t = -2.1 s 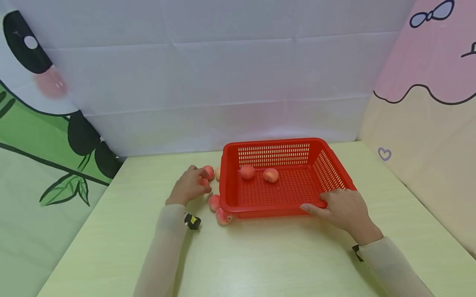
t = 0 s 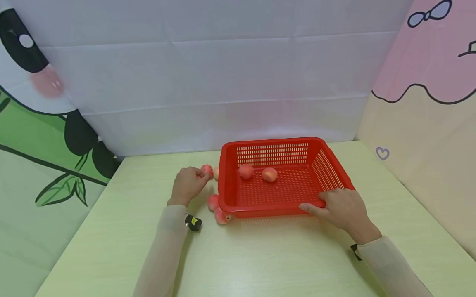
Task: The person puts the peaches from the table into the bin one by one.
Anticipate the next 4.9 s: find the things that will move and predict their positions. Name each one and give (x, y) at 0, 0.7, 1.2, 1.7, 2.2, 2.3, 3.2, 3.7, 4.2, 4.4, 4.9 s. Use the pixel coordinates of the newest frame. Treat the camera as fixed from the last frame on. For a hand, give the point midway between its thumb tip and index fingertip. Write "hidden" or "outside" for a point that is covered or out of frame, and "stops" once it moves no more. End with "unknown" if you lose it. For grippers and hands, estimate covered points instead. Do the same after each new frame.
small pink peach: hidden hidden (201, 166) (205, 164) (217, 153) (220, 149) (242, 140) (244, 140) (249, 145) (252, 150) (254, 155)
left hand: (199, 179) (198, 173) (201, 164) (207, 161) (219, 152) (223, 147) (240, 144) (244, 143) (247, 148) (250, 152) (253, 157)

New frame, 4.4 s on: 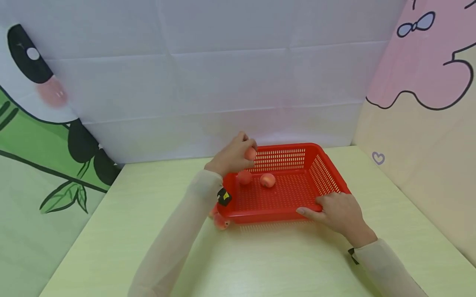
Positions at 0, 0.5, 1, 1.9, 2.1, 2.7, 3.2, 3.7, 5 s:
small pink peach: (251, 154) (252, 160) (254, 165) (254, 176) (253, 177) (251, 184) (249, 187) (248, 189) (244, 189)
left hand: (248, 157) (251, 161) (250, 166) (250, 178) (251, 178) (248, 186) (248, 188) stops

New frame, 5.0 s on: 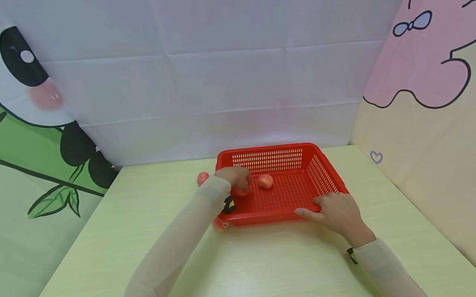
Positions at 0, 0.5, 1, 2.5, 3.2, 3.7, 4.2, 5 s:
left hand: (242, 189) (243, 189) (243, 183) (198, 167) (205, 177) (205, 180) stops

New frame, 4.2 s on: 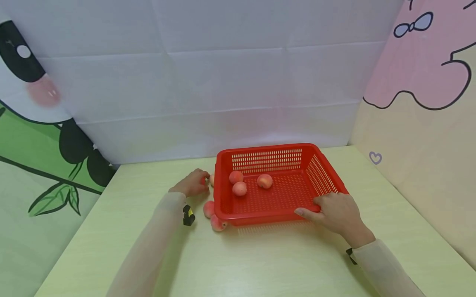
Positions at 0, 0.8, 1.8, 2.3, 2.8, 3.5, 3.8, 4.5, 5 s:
small pink peach: (203, 180) (202, 180) (201, 178) (200, 179) (200, 175) (200, 170) (200, 167) (208, 156) (225, 154)
left hand: (203, 183) (202, 181) (199, 181) (199, 180) (199, 177) (199, 172) (199, 168) (208, 158) (223, 155)

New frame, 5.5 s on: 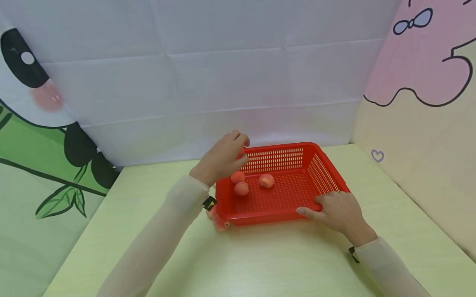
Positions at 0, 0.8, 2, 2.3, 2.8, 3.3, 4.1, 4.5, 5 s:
small pink peach: (241, 151) (259, 159) (264, 179) (264, 184) (260, 189) (258, 188) stops
left hand: (240, 152) (258, 163) (265, 183) (262, 187) (261, 189) unknown

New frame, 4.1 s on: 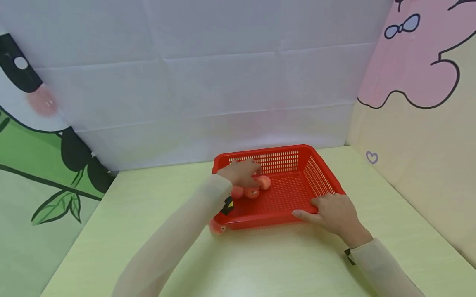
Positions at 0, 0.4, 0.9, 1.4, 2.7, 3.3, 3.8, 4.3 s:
small pink peach: (209, 213) (209, 213) (209, 213) (209, 213) (209, 213) (210, 211) (208, 211) (201, 202)
left hand: (253, 180) (239, 143) (207, 151) (200, 180) (212, 213) (212, 214) (207, 213) (200, 206)

